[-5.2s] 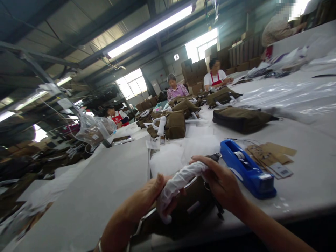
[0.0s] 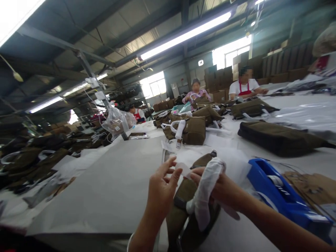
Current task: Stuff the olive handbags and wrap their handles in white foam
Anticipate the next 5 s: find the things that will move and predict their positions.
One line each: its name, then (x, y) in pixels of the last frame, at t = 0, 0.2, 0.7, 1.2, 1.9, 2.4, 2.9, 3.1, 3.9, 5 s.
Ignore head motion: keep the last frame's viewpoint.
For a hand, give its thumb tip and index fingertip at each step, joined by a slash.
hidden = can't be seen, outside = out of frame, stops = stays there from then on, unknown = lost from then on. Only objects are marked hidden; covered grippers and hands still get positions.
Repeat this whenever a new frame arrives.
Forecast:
olive handbag with white-wrapped handles: (193, 206) (194, 209) (197, 213) (196, 218) (202, 211) (200, 214) (194, 207) (200, 209) (195, 197) (183, 189)
white plastic strap tie: (184, 169) (189, 172) (204, 173) (198, 168) (203, 164) (199, 168) (190, 166) (207, 177) (190, 179) (190, 179)
leopard-print bag charm: (177, 177) (177, 177) (177, 177) (177, 177) (177, 177) (177, 177) (177, 177) (177, 177) (177, 177) (200, 210)
left hand: (181, 168)/(178, 160) (186, 169)/(187, 168) (197, 170)/(199, 170) (193, 166)/(195, 161) (194, 177)/(205, 164) (195, 166)/(194, 154) (177, 155)/(174, 150) (183, 161)/(185, 150) (180, 175)/(185, 165) (215, 210)/(207, 202)
right hand: (189, 179)/(188, 183) (196, 184)/(193, 185) (237, 185)/(238, 186) (211, 177)/(205, 172) (198, 168)/(201, 157) (202, 166)/(202, 161) (212, 182)/(203, 179) (219, 175)/(214, 165) (225, 189)/(224, 178) (242, 198)/(235, 189)

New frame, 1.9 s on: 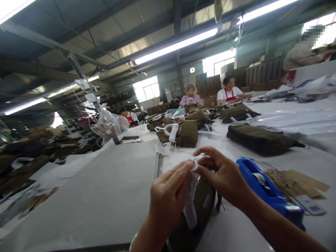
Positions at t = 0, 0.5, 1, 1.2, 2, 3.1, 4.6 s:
olive handbag with white-wrapped handles: (195, 209) (194, 211) (189, 206) (195, 207) (192, 195) (181, 189) (180, 191)
white plastic strap tie: (195, 163) (192, 167) (184, 166) (199, 176) (183, 179) stops
leopard-print bag charm: (171, 180) (171, 180) (171, 180) (171, 180) (171, 180) (194, 212) (205, 218)
left hand: (187, 176)/(197, 163) (188, 166)/(187, 154) (171, 156)/(168, 151) (177, 162)/(179, 151) (174, 177)/(179, 166) (208, 209)/(200, 203) (200, 204)/(203, 202)
right hand: (191, 167)/(193, 157) (194, 166)/(194, 160) (204, 181)/(196, 179) (210, 174)/(205, 165) (216, 187)/(215, 177) (232, 196)/(226, 189) (239, 209)/(236, 206)

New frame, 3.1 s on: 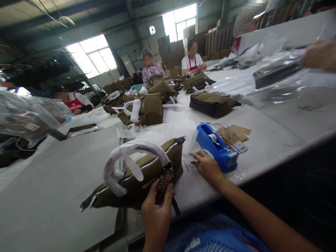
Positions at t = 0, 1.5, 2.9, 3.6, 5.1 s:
leopard-print bag charm: (164, 185) (166, 187) (180, 180) (177, 180) (170, 179)
left hand: (170, 185)/(165, 180) (162, 185)/(167, 178) (175, 186)/(175, 181) (177, 186)/(175, 181) (171, 179)/(165, 171)
right hand: (193, 161)/(188, 156) (197, 173)/(194, 171) (186, 177)/(186, 178) (195, 167)/(192, 166) (178, 177)/(178, 175)

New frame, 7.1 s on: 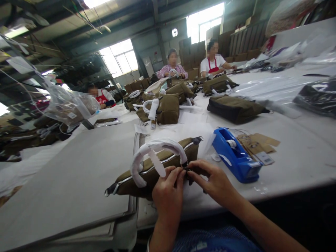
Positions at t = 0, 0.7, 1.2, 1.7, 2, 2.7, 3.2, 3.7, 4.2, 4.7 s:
olive handbag with white-wrapped handles: (155, 170) (155, 170) (155, 170) (155, 170) (155, 170) (155, 170) (155, 170) (155, 170) (158, 170) (162, 167)
left hand: (182, 172)/(182, 169) (173, 172)/(174, 173) (189, 175)/(191, 174) (193, 176)/(196, 176) (193, 175)/(196, 176) (191, 176)/(194, 178) (192, 174)/(194, 176) (185, 185)/(182, 176) (188, 179)/(181, 173) (187, 177)/(183, 175)
right hand: (189, 173)/(186, 170) (206, 167)/(205, 166) (206, 170)/(203, 169) (203, 171)/(200, 168) (199, 174)/(197, 172) (198, 176)/(195, 175) (195, 176)/(193, 174) (194, 176)/(194, 168) (192, 182)/(190, 176) (219, 182)/(212, 172)

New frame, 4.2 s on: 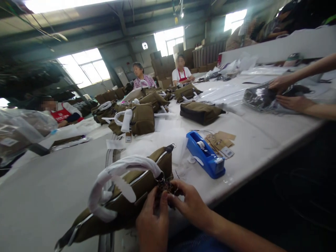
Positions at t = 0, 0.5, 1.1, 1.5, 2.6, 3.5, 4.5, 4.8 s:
olive handbag with white-wrapped handles: (125, 195) (128, 191) (119, 189) (112, 189) (111, 190) (119, 196) (120, 191) (118, 198)
leopard-print bag charm: (165, 189) (160, 193) (147, 192) (147, 190) (148, 191) (152, 195) (153, 193) (149, 201)
white foam sheet: hidden hidden hidden (169, 139) (171, 137) (180, 229) (185, 210) (187, 199)
left hand: (164, 194)/(159, 187) (161, 191)/(160, 189) (146, 189)/(150, 191) (146, 190)/(150, 191) (145, 191)/(151, 193) (151, 194)/(155, 187) (157, 193)/(153, 184) (153, 198)/(154, 196)
right hand: (168, 196)/(166, 189) (191, 188)/(184, 179) (201, 161)/(198, 155) (177, 152)/(178, 142) (194, 134)/(194, 132) (162, 189)/(161, 185) (193, 187)/(187, 181) (190, 186)/(186, 181)

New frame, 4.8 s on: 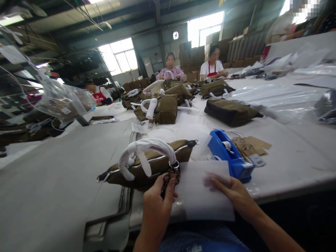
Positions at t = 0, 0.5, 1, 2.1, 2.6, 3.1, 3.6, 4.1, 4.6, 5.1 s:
leopard-print bag charm: (171, 180) (174, 182) (177, 184) (176, 181) (177, 181) hidden hidden hidden hidden hidden
white foam sheet: (204, 190) (195, 207) (194, 196) (183, 197) (184, 198) (178, 198) (174, 185) (173, 183) (169, 199) (171, 194)
left hand: (175, 179)/(175, 178) (176, 179)/(180, 184) (177, 180)/(183, 184) (177, 188)/(175, 180) (175, 184)/(175, 180) (173, 186)/(174, 177) (166, 187)/(162, 170) (172, 190)/(161, 170) (168, 186)/(174, 182) (174, 182)/(172, 181)
right hand: (209, 180)/(204, 175) (196, 190)/(192, 191) (189, 176)/(185, 182) (178, 180)/(175, 172) (198, 170)/(186, 173) (178, 181)/(177, 179) (173, 178)/(178, 187) (172, 184)/(176, 191) (172, 180)/(173, 186) (212, 164)/(210, 159)

